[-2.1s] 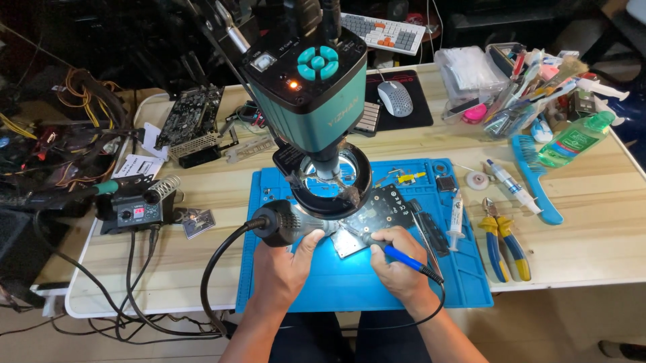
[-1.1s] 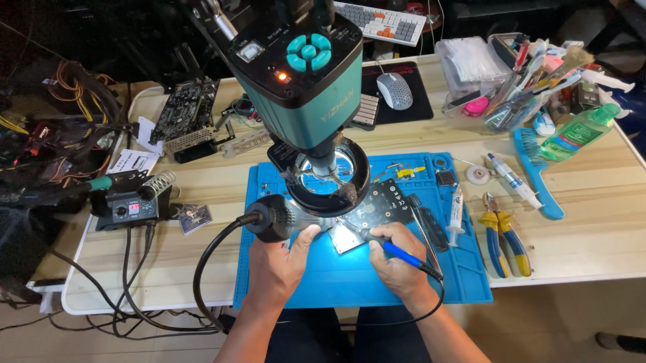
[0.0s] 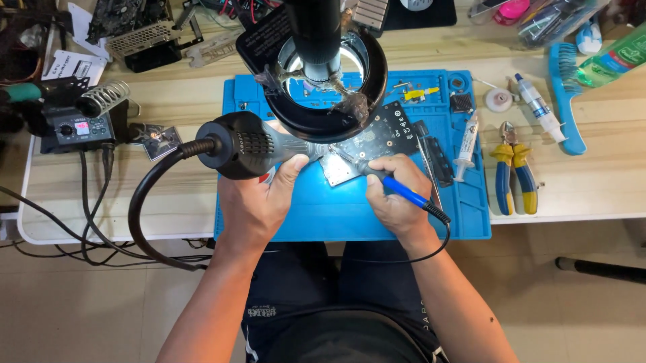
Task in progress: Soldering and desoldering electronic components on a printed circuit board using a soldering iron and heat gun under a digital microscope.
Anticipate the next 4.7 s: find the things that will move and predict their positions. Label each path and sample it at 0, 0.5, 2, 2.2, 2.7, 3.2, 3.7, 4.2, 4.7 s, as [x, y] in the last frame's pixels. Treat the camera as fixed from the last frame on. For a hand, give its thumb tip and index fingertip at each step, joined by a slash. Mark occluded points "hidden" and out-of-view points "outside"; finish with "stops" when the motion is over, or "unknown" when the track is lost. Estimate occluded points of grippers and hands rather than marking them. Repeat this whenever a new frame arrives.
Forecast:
left hand: [303, 160]/[274, 125] [307, 163]/[276, 128] [306, 158]/[276, 122] [304, 159]/[275, 125] [304, 167]/[282, 129] [303, 167]/[285, 134] [302, 167]/[280, 131] [301, 168]/[279, 131] [300, 167]/[268, 125]

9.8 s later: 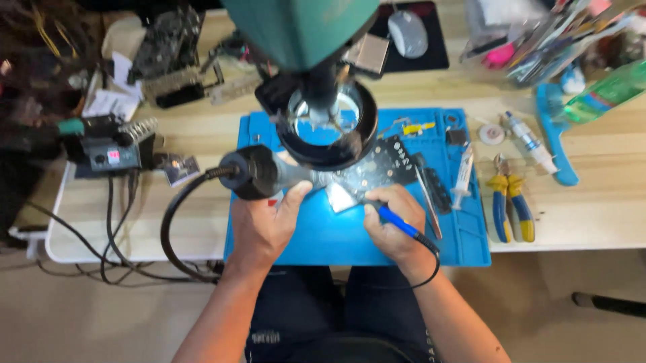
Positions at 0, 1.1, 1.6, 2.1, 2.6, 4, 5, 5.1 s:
left hand: [307, 184]/[283, 157] [307, 186]/[290, 163] [306, 184]/[291, 162] [306, 184]/[292, 162] [306, 193]/[295, 165] stops
right hand: [368, 202]/[367, 198] [362, 205]/[362, 201] [364, 204]/[366, 200] [362, 210]/[363, 203] stops

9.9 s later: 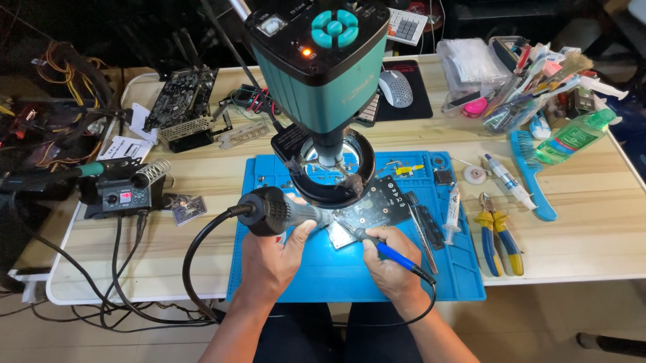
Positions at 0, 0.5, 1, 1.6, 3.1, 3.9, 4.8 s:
left hand: [309, 227]/[297, 202] [307, 227]/[294, 202] [307, 226]/[293, 201] stops

